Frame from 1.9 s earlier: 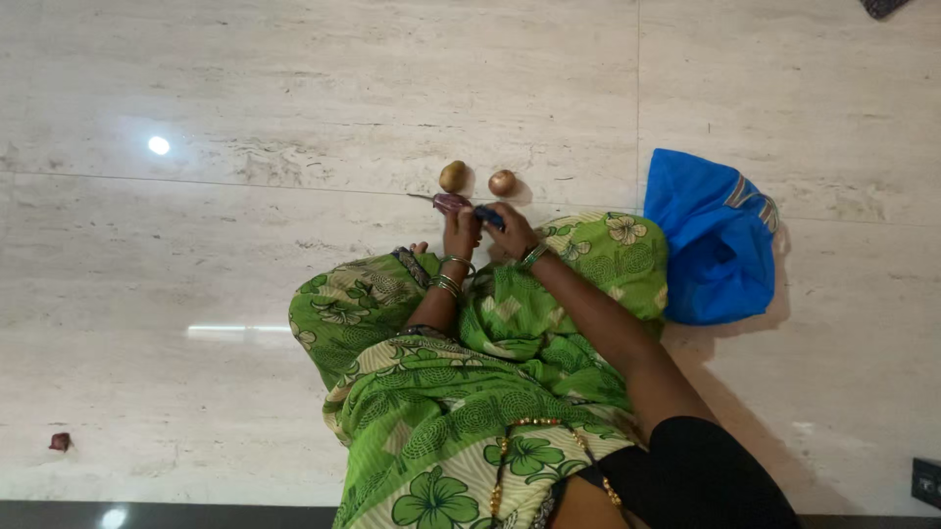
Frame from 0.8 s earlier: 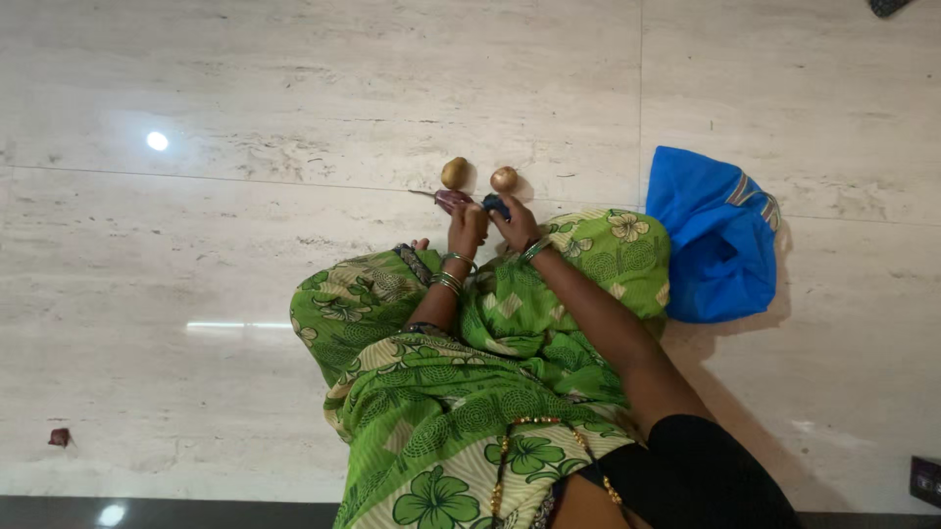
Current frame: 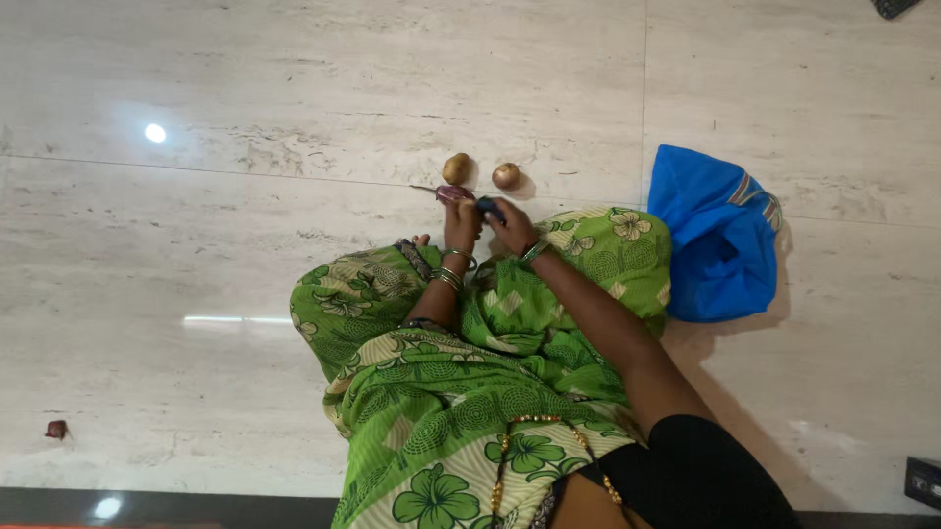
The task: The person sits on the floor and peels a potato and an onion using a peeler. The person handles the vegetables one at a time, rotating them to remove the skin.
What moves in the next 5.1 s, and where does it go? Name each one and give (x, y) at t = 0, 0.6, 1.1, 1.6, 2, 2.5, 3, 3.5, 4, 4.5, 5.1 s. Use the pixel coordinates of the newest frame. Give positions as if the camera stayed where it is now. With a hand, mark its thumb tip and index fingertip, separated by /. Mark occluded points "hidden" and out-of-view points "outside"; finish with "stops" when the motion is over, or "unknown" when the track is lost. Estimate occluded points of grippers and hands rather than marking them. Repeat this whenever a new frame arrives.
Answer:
blue peeler: (490, 209) (486, 216) (482, 220) (479, 219) (479, 221) (485, 217) (491, 208) (495, 204) (487, 214) (481, 227) (492, 211)
right hand: (486, 215)/(486, 199) (485, 223)/(487, 207) (481, 228)/(478, 206) (480, 227)/(477, 208) (481, 228)/(478, 209) (483, 224)/(485, 210) (489, 216)/(491, 202) (492, 207)/(499, 189) (486, 222)/(484, 207) (480, 233)/(474, 216) (488, 216)/(489, 201)

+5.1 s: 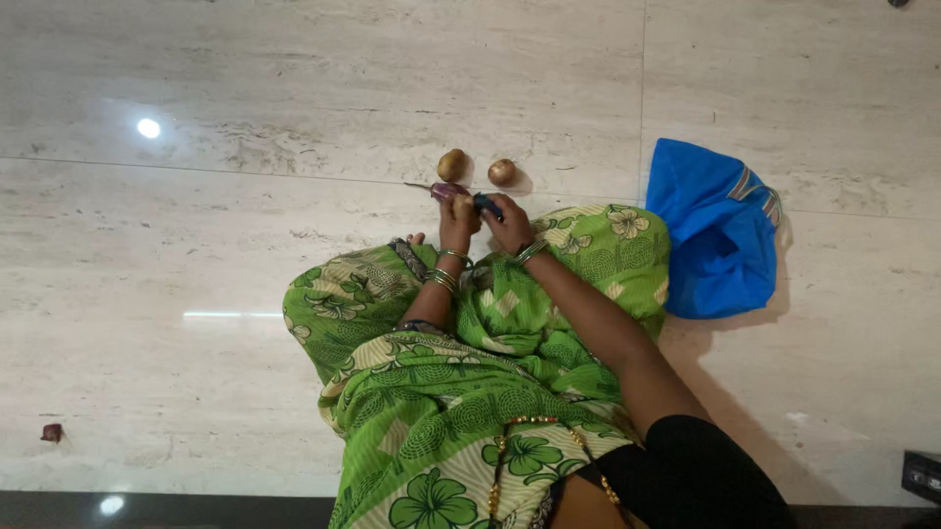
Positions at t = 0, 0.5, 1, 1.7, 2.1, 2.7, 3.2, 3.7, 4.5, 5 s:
blue peeler: (488, 206) (491, 201) (484, 213) (491, 201) (483, 211) (485, 209) (477, 216) (476, 221) (487, 208) (480, 214)
right hand: (484, 210)/(485, 195) (488, 206)/(490, 190) (483, 221)/(482, 202) (488, 206)/(489, 191) (481, 216)/(480, 200) (484, 216)/(482, 200) (481, 226)/(475, 201) (476, 228)/(472, 209) (487, 213)/(489, 200) (480, 221)/(481, 204)

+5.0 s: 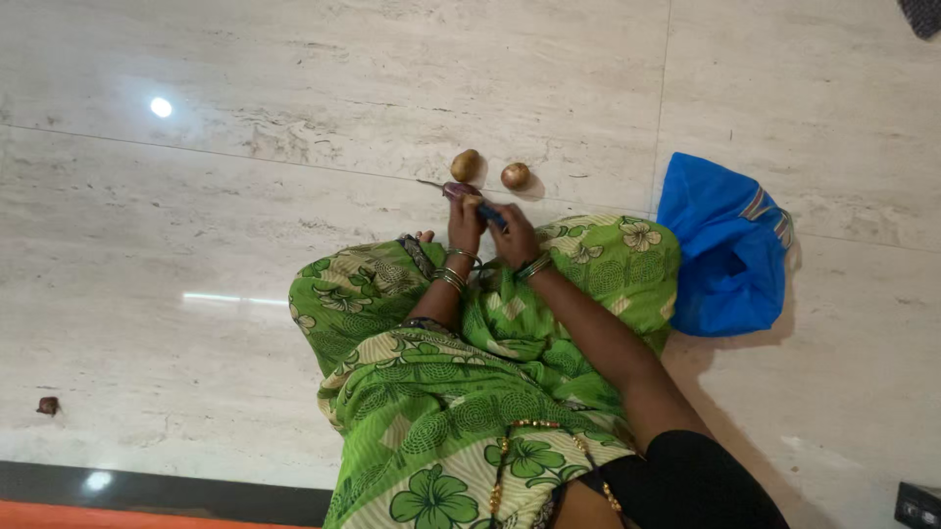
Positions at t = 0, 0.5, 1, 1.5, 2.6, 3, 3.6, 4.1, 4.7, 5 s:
blue peeler: (491, 216) (485, 222) (480, 227) (477, 231) (493, 212) (488, 215) (506, 201) (504, 201) (495, 214) (503, 203)
right hand: (490, 222)/(492, 206) (484, 228)/(483, 212) (479, 234)/(479, 214) (477, 237)/(473, 215) (490, 218)/(492, 203) (487, 221)/(487, 204) (503, 203)/(507, 189) (500, 206)/(505, 192) (492, 222)/(496, 205) (499, 208)/(506, 194)

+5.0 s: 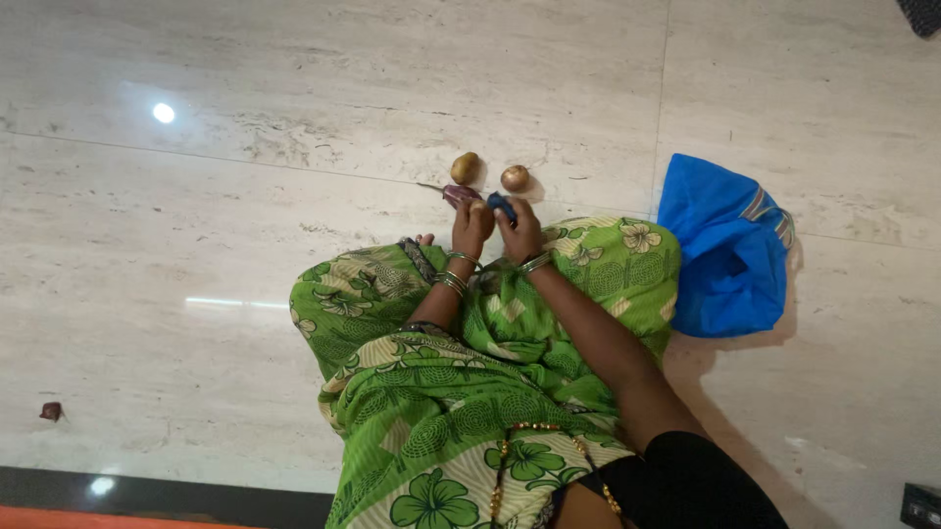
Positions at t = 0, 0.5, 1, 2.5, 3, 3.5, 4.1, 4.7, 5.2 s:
blue peeler: (501, 206) (503, 206) (503, 207) (498, 210) (492, 217) (489, 219) (480, 232) (491, 221) (494, 214)
left hand: (477, 203)/(481, 198) (478, 205)/(480, 202) (476, 203)/(482, 202) (472, 199)/(481, 199) (475, 203)/(480, 198) (461, 195)/(470, 196) (455, 194)/(465, 197) (484, 201)/(480, 198) (477, 199)/(475, 197)
right hand: (497, 211)/(505, 197) (498, 208)/(503, 198) (498, 208)/(503, 198) (495, 215)/(496, 198) (490, 221)/(490, 205) (487, 225)/(487, 208) (479, 237)/(473, 219) (489, 228)/(488, 211) (491, 219)/(493, 203)

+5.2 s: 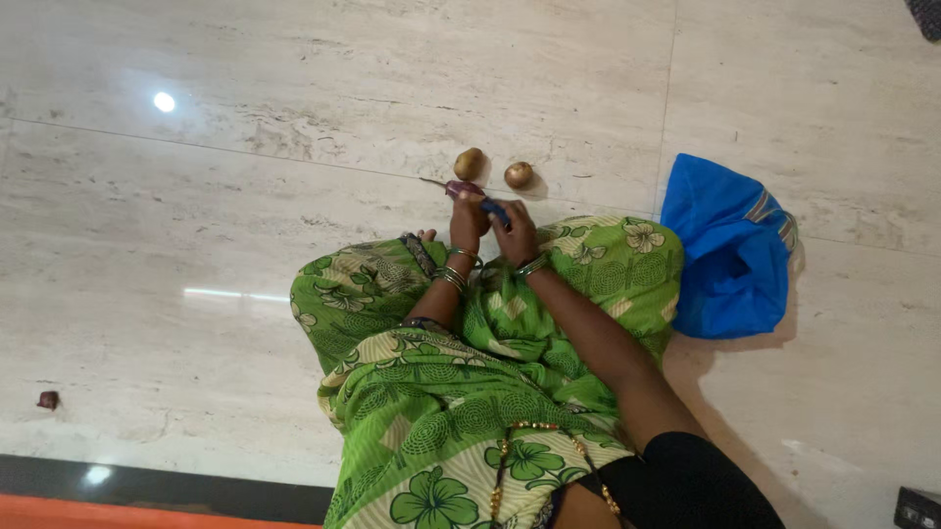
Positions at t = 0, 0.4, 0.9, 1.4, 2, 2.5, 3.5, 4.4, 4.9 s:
large yellow-brown potato: (473, 204) (464, 205) (465, 204) (464, 204) (466, 202) (465, 206) (489, 216) (477, 216) (466, 210)
blue peeler: (496, 212) (480, 227) (479, 227) (478, 229) (484, 223) (478, 230) (507, 197) (496, 209) (490, 210)
left hand: (479, 197)/(477, 194) (448, 187)/(466, 190) (450, 189)/(465, 191) (443, 190)/(457, 183) (460, 190)/(466, 188) (446, 190)/(463, 190) (485, 199)/(485, 194) (467, 195)/(480, 200) (461, 186)/(454, 186)
right hand: (492, 216)/(495, 201) (482, 229)/(479, 210) (481, 231)/(474, 212) (478, 233)/(472, 214) (483, 228)/(479, 211) (482, 234)/(473, 213) (505, 198)/(503, 193) (491, 213)/(495, 199) (488, 212)/(487, 198)

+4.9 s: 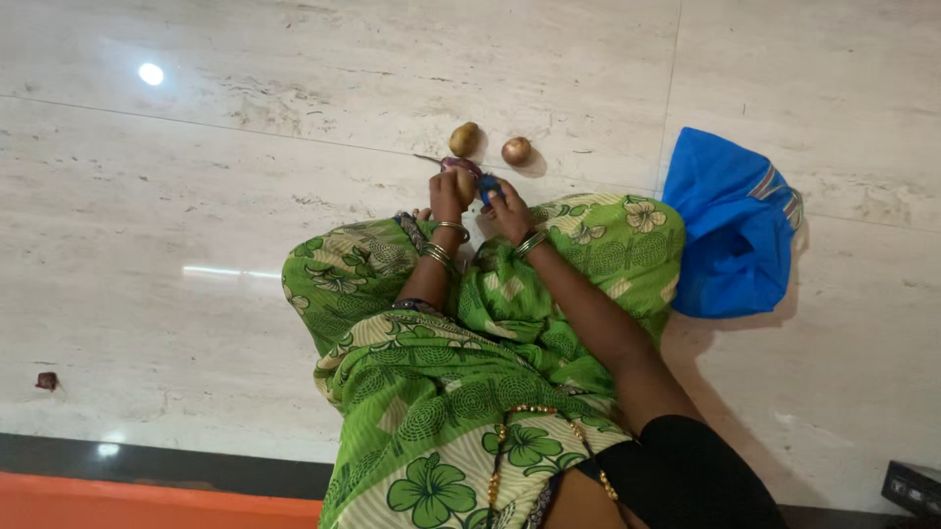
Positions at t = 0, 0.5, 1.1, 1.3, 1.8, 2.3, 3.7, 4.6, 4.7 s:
large yellow-brown potato: (463, 187) (497, 196) (537, 120) (529, 111) (507, 118) stops
blue peeler: (488, 187) (508, 183) (543, 104) (536, 99) (559, 93) (761, 186) hidden hidden hidden
small brown potato: hidden hidden hidden hidden hidden hidden hidden (744, 242) (767, 250)
left hand: (458, 161)/(451, 161) (469, 165)/(481, 170) (490, 181)/(480, 178) (495, 188)/(482, 182) (496, 190)/(484, 186) (509, 206)/(496, 201) (505, 214)/(490, 207) stops
right hand: (486, 189)/(485, 174) (491, 192)/(496, 170) (528, 126)/(542, 92) (520, 125)/(526, 91) (539, 92)/(555, 78) (740, 176)/(742, 179) (703, 187)/(734, 190) (727, 223)/(774, 222) (749, 229)/(799, 232)

